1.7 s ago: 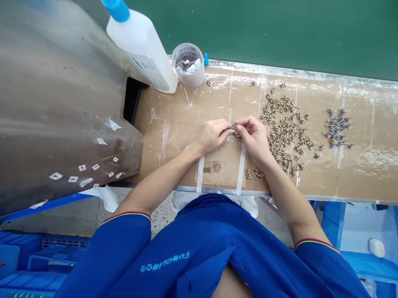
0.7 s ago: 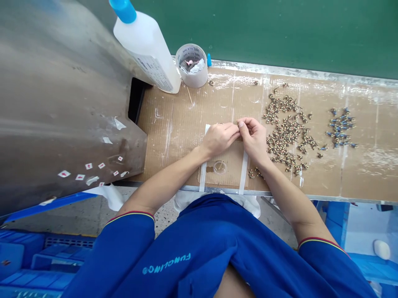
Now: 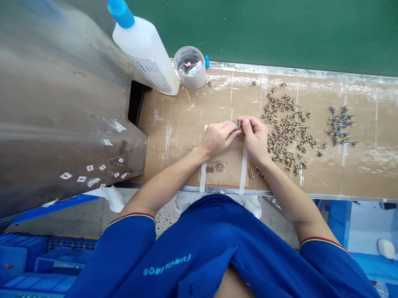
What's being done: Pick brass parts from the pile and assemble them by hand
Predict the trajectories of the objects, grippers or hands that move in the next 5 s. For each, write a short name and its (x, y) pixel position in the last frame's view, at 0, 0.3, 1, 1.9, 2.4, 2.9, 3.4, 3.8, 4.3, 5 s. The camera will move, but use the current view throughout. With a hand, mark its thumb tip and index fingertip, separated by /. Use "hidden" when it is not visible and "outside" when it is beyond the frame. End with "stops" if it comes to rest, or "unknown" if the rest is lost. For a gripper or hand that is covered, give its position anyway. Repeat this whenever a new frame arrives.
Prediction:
left hand: (240, 131)/(235, 133) (240, 131)/(235, 133) (239, 130)/(234, 133) (239, 132)/(234, 134) (239, 132)/(233, 135) (239, 133)/(233, 135) (239, 134)/(234, 136) (239, 135)/(234, 139) (237, 136)/(234, 139) (238, 133)/(233, 143)
right hand: (244, 118)/(235, 122) (240, 118)/(235, 121) (238, 122)/(236, 119) (236, 126)/(237, 123) (236, 126)/(237, 122) (235, 125)/(237, 123) (238, 127)/(239, 124) (243, 130)/(241, 128) (242, 132)/(243, 132) (237, 134)/(242, 135)

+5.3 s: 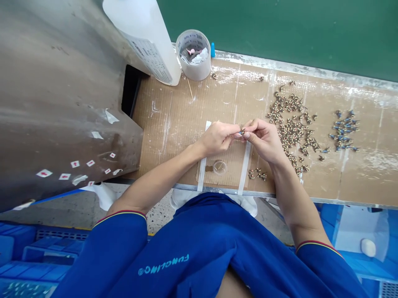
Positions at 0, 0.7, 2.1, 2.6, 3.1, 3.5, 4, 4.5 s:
brass bell with blue piece attached: (241, 132) (243, 132) (208, 88) stops
wooden toothpick: hidden hidden hidden hidden hidden (241, 124) (231, 143) (220, 165)
right hand: (242, 136)/(246, 136) (242, 136)/(245, 135) (243, 126)/(242, 124) (246, 123)/(243, 123) (245, 125)/(241, 125) (244, 126)/(241, 127) (228, 166)/(225, 156) (219, 165)/(220, 166)

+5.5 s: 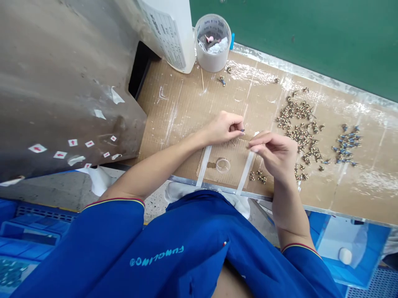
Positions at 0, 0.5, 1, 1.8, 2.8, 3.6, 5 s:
small brass bell: hidden hidden hidden hidden hidden (255, 130) (245, 131)
wooden toothpick: (244, 140) (251, 131) (250, 132) (255, 134) hidden hidden hidden
right hand: (246, 146)/(247, 148) (259, 126)/(259, 129) (254, 127)/(254, 132) (257, 136)/(256, 140) (278, 127)/(273, 127) (257, 130)/(255, 131) (244, 135)/(244, 136)

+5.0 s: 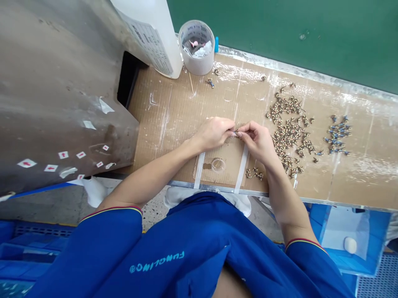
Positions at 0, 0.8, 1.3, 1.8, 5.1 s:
right hand: (236, 134)/(237, 135) (238, 126)/(239, 127) (234, 130)/(239, 135) (241, 124)/(242, 128) (326, 98)/(325, 97)

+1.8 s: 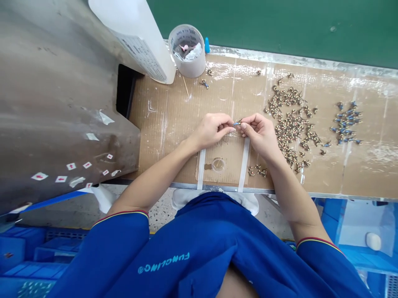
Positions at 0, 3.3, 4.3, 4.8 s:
right hand: (237, 123)/(239, 125) (327, 85)/(325, 84) unknown

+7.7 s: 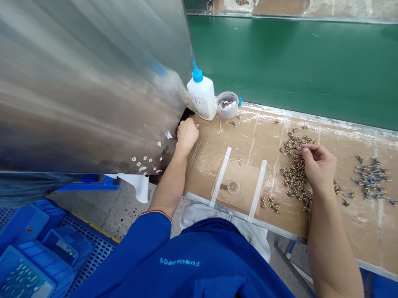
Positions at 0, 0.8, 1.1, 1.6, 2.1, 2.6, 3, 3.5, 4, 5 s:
small blue piece: hidden hidden hidden hidden hidden (217, 126) (242, 146) (246, 148) (245, 152) (252, 160)
wooden toothpick: (296, 149) (296, 155) (250, 166) (241, 166) (239, 166) (239, 167) (233, 184) hidden hidden (256, 158)
left hand: (197, 126)/(195, 127) (243, 144)/(238, 144) (243, 149)/(240, 148) (209, 127)/(210, 128) (198, 128)/(198, 129) (217, 128)/(216, 130) (242, 148)/(240, 150) (245, 151)/(246, 152) (247, 155)/(241, 154) (253, 164)/(244, 162)
right hand: (301, 150)/(301, 148) (301, 147)/(301, 146) (255, 166)/(253, 166) (242, 179)/(240, 173) (241, 179)/(239, 174) (241, 183)/(238, 177) (234, 184)/(234, 185) (232, 187)/(230, 190) (231, 186)/(230, 191) (261, 155)/(260, 158)

